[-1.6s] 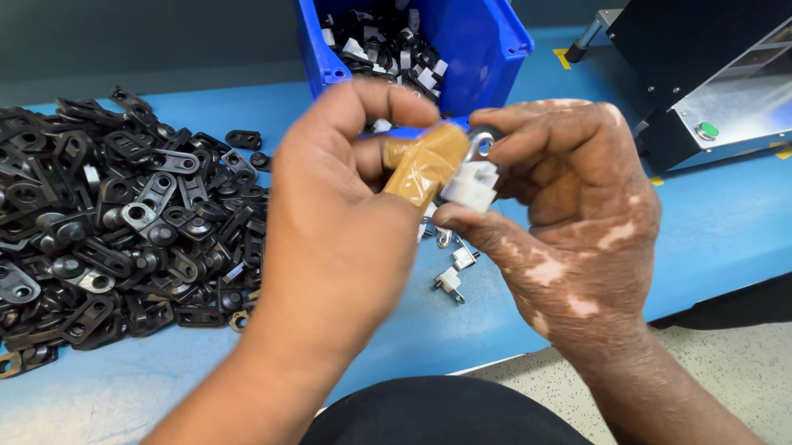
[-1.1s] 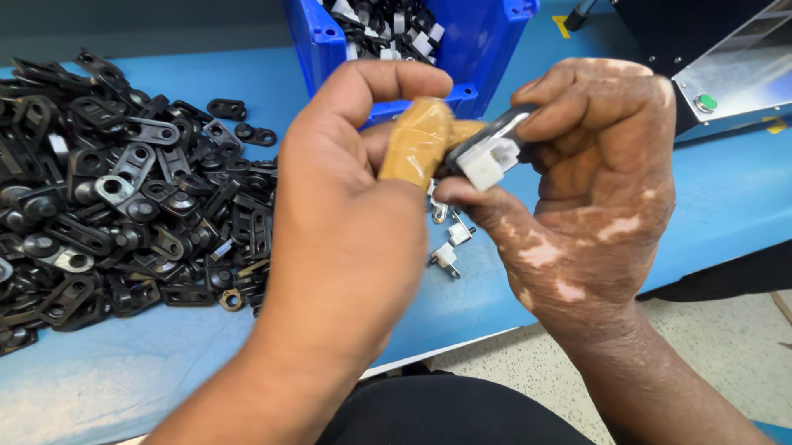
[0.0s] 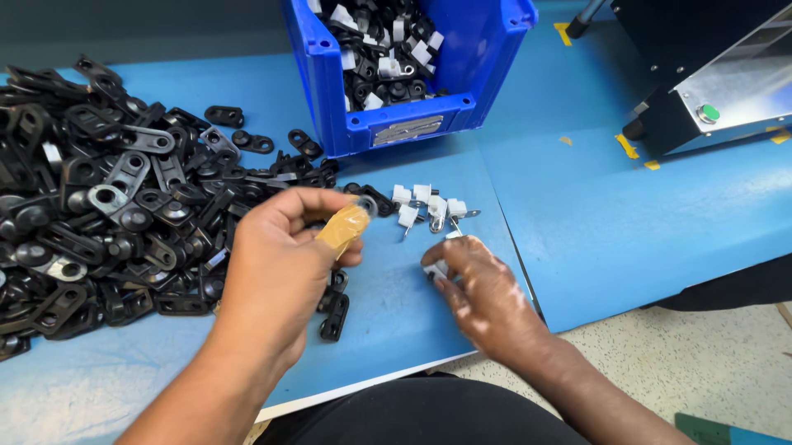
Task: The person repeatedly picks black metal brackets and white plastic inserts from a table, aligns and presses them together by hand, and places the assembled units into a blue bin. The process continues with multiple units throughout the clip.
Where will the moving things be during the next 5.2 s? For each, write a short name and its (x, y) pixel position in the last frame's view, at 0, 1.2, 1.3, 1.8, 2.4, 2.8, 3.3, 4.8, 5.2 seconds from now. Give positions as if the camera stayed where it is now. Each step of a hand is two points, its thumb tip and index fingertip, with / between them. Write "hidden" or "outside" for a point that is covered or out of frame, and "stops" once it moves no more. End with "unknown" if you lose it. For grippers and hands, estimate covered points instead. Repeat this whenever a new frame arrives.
black oblong bracket: (361, 206) (406, 216) (405, 212) (398, 188) (411, 186) (437, 165) (480, 159) (435, 189) hidden
white plastic insert with metal tab: (437, 268) (397, 155) (393, 147) (413, 182) (432, 182) (471, 173) (551, 183) (447, 213) (434, 36)
left hand: (352, 231)/(355, 208) (372, 189)/(384, 137) (390, 187)/(382, 110) (374, 187)/(369, 131) (373, 170)/(348, 127) (387, 169)/(370, 133) (459, 131)/(416, 64) (400, 202)/(405, 168) (353, 207)/(366, 193)
right hand: (439, 288)/(426, 273) (407, 173)/(393, 131) (397, 162)/(390, 118) (400, 220)/(456, 127) (396, 215)/(480, 137) (422, 205)/(509, 138) (473, 172)/(514, 161) (412, 253)/(460, 195) (569, 115)/(613, 75)

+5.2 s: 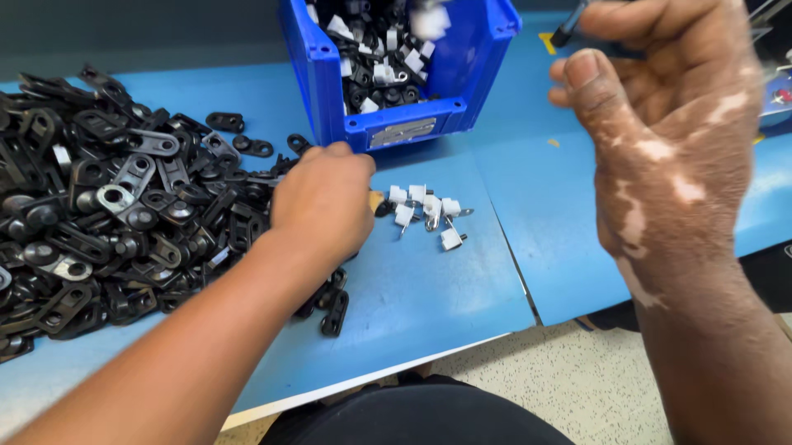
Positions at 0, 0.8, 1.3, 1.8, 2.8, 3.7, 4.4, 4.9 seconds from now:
black oblong bracket: hidden (392, 213) (377, 186) (384, 190) (361, 143) (413, 114) (457, 86) (494, 117)
white plastic insert with metal tab: (450, 239) (423, 205) (403, 161) (409, 146) (375, 110) (432, 92) (529, 92) (534, 152)
left hand: (351, 200)/(363, 187) (370, 216)/(376, 175) (346, 177)/(375, 152) (356, 191)/(391, 181) (329, 155)/(337, 111) (366, 137)/(346, 100) (433, 90)/(397, 40) (447, 80)/(447, 52)
right hand: (557, 97)/(597, 59) (432, 232)/(418, 171) (405, 181)/(417, 145) (426, 169)/(424, 132) (382, 154)/(405, 84) (412, 131)/(485, 62) (473, 101)/(499, 70) (488, 192)/(547, 119)

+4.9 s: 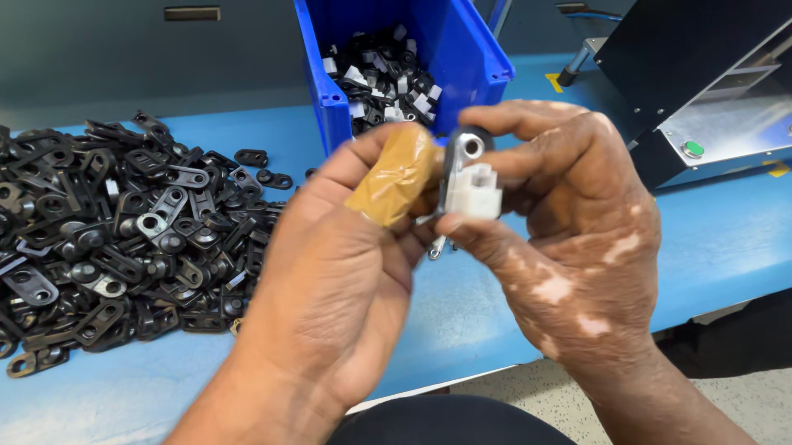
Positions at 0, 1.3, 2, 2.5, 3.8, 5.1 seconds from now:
black oblong bracket: (455, 167) (437, 47) hidden hidden hidden hidden
white plastic insert with metal tab: (474, 194) (423, 37) hidden hidden hidden hidden
black oblong bracket: hidden hidden (342, 235) (228, 291) (317, 262) hidden
white plastic insert with metal tab: (445, 232) (445, 232) (438, 246) (248, 262) (347, 245) (67, 264)
left hand: (420, 141)/(425, 118) (355, 231)/(353, 230) (311, 257)/(320, 212) (186, 296)/(218, 271) (298, 264)/(330, 263) outside
right hand: (451, 225)/(499, 168) (483, 167)/(493, 135) (427, 262)/(429, 245) (217, 293)/(226, 255) (358, 263)/(340, 227) (58, 292)/(19, 258)

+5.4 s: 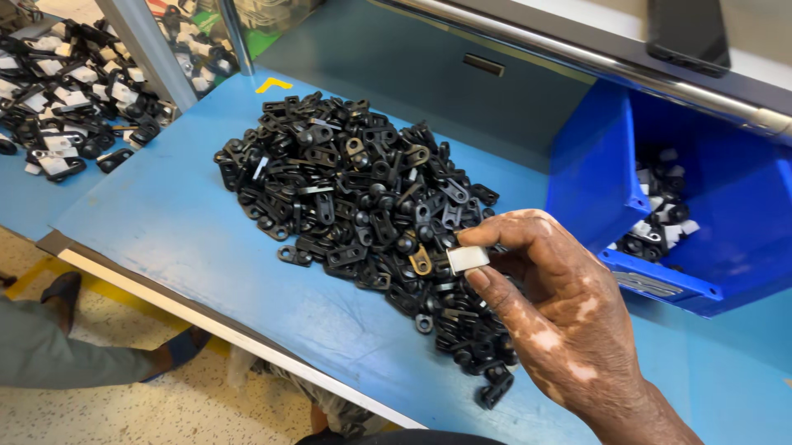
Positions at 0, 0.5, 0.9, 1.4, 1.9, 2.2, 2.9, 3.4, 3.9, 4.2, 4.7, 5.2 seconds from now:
black oblong bracket: hidden hidden hidden hidden (448, 314) (479, 334) (495, 332) (518, 348) (532, 388) (543, 371) (542, 362) (555, 354)
white plastic insert with metal tab: (468, 258) (493, 281) (447, 282) (437, 226) (541, 281) (582, 296) (593, 299) (600, 304) (609, 316) (674, 315) (644, 325) (639, 319)
left hand: (150, 210)/(158, 180) (355, 322)/(372, 280) (150, 293)/(155, 246) (67, 299)/(71, 256) (411, 347)/(436, 291) (467, 337)/(480, 289) (485, 323)/(496, 287) (514, 332)/(526, 305) (523, 386)/(544, 349) (524, 349)/(550, 330) (518, 352)/(537, 323) (523, 357)/(551, 316)
right hand: (469, 282)/(467, 247) (495, 303)/(494, 266) (452, 302)/(447, 267) (442, 250)/(437, 214) (543, 303)/(539, 269) (582, 319)/(581, 284) (594, 322)/(593, 286) (604, 324)/(598, 291) (610, 338)/(606, 305) (690, 321)/(664, 298) (652, 336)/(633, 318) (646, 329)/(628, 306)

